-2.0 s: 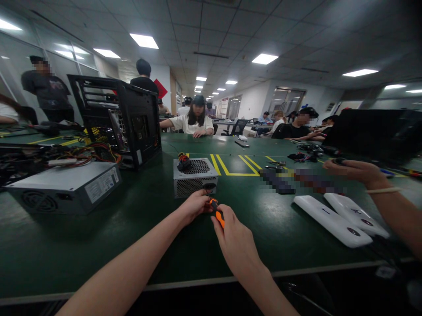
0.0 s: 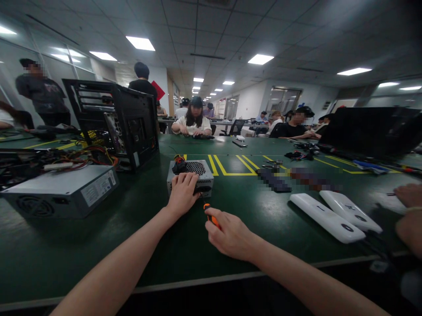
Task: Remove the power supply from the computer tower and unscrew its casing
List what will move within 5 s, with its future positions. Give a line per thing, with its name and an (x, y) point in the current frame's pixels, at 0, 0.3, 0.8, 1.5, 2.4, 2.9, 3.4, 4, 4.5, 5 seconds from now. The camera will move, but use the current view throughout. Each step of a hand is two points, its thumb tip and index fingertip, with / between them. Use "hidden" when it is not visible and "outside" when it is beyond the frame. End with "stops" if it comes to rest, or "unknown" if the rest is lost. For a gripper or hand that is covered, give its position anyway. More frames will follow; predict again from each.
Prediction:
orange and black screwdriver: (212, 215) (211, 216) (206, 218) (202, 221) (205, 219) (207, 212) (208, 218) stops
right hand: (211, 229)/(206, 224) (209, 228)/(206, 226) (200, 242)/(202, 227) (200, 248)/(195, 230) (200, 246)/(203, 228) (207, 228)/(206, 224) stops

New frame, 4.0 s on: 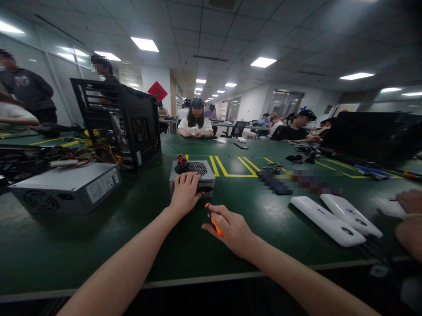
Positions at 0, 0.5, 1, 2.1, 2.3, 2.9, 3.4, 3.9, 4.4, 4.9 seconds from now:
right hand: (207, 226)/(210, 220) (208, 224)/(207, 219) (207, 225)/(207, 221) (210, 225)/(210, 224) (207, 228)/(208, 221) (210, 227)/(209, 223) (209, 230)/(209, 227) (208, 229)/(210, 226) (209, 227)/(209, 220) (216, 224)/(214, 223)

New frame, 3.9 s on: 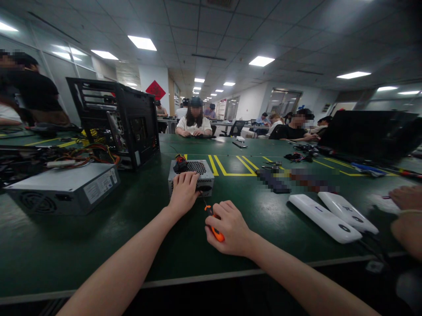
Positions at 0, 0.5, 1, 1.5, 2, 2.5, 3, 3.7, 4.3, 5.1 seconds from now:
orange and black screwdriver: (212, 219) (212, 218) (217, 217) (224, 214) (224, 213) (222, 214) (220, 217) (222, 215) (221, 216) (223, 213)
left hand: (199, 190)/(201, 176) (198, 190)/(200, 176) (198, 189)/(200, 176) (199, 190)/(200, 176) (198, 190)/(202, 186) (197, 190)/(198, 189) (197, 188)/(198, 187) (211, 197)/(214, 193) (211, 196)/(214, 194) (210, 192)/(214, 192)
right hand: (208, 228)/(209, 225) (208, 226)/(208, 219) (215, 223)/(213, 221) (222, 216)/(221, 216) (219, 213)/(219, 208) (216, 219)/(217, 213) (216, 222)/(216, 217) (215, 219)/(215, 212) (218, 221)/(217, 217) (217, 214)/(218, 210)

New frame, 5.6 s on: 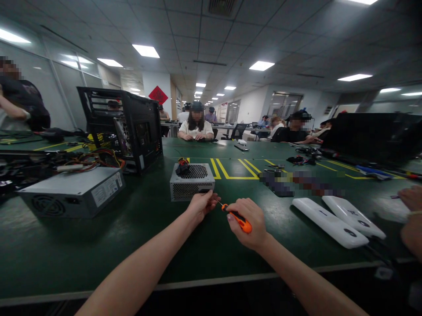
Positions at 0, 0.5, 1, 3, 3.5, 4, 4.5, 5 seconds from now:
orange and black screwdriver: (235, 216) (219, 166) (193, 171) (107, 195) (86, 193) (77, 173) (211, 170) (262, 197)
gray power supply with honeycomb mesh top: (193, 181) (193, 181) (159, 190) (145, 191) stops
gray power supply with round fan grille and colored cables: (75, 192) (75, 192) (75, 192) (75, 192) (68, 191) (18, 162) (175, 156) (230, 189)
left hand: (213, 191)/(217, 195) (211, 192)/(214, 195) (174, 199)/(183, 205) unknown
right hand: (231, 216)/(228, 215) (211, 160)/(212, 159) (188, 167)/(190, 168) (107, 189)/(104, 184) (68, 200)/(84, 189) (51, 179)/(68, 168) (196, 171)/(204, 167) (252, 197)/(255, 194)

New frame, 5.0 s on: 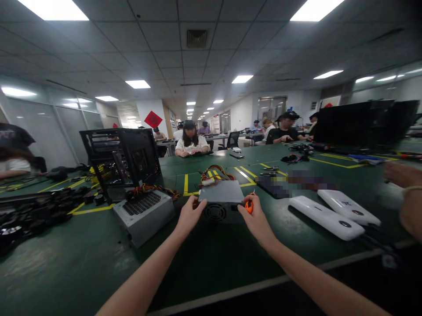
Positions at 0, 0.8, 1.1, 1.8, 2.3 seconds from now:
orange and black screwdriver: (250, 204) (248, 206) (240, 213) (243, 213) (244, 214)
gray power supply with honeycomb mesh top: (145, 215) (129, 219) (120, 216) (114, 220) (108, 222)
left hand: (205, 200)/(203, 202) (161, 198)/(155, 195) (154, 196)/(147, 194) (149, 196)/(143, 194) (145, 198)/(138, 194)
right hand: (241, 205)/(244, 202) (236, 214)/(239, 207) (231, 221)/(231, 213) (234, 221)/(234, 214) (236, 222)/(234, 213)

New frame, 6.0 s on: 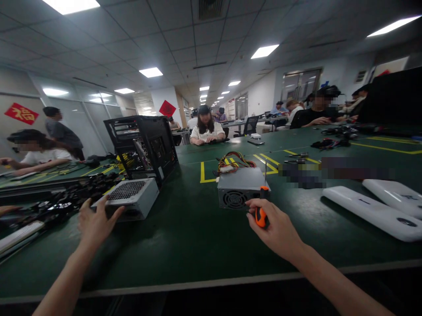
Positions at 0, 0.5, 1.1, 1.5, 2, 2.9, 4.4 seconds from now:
orange and black screwdriver: (262, 208) (300, 195) (268, 177) (249, 174) (253, 175) (259, 235) (251, 173)
gray power supply with round fan grille and colored cables: (241, 189) (241, 189) (237, 188) (223, 184) (220, 185) (219, 185) (222, 185)
right hand: (254, 217)/(252, 209) (282, 197)/(286, 192) (258, 181)/(260, 178) (241, 177)/(243, 175) (245, 181)/(246, 175) (258, 238)/(252, 227) (244, 172)/(242, 174)

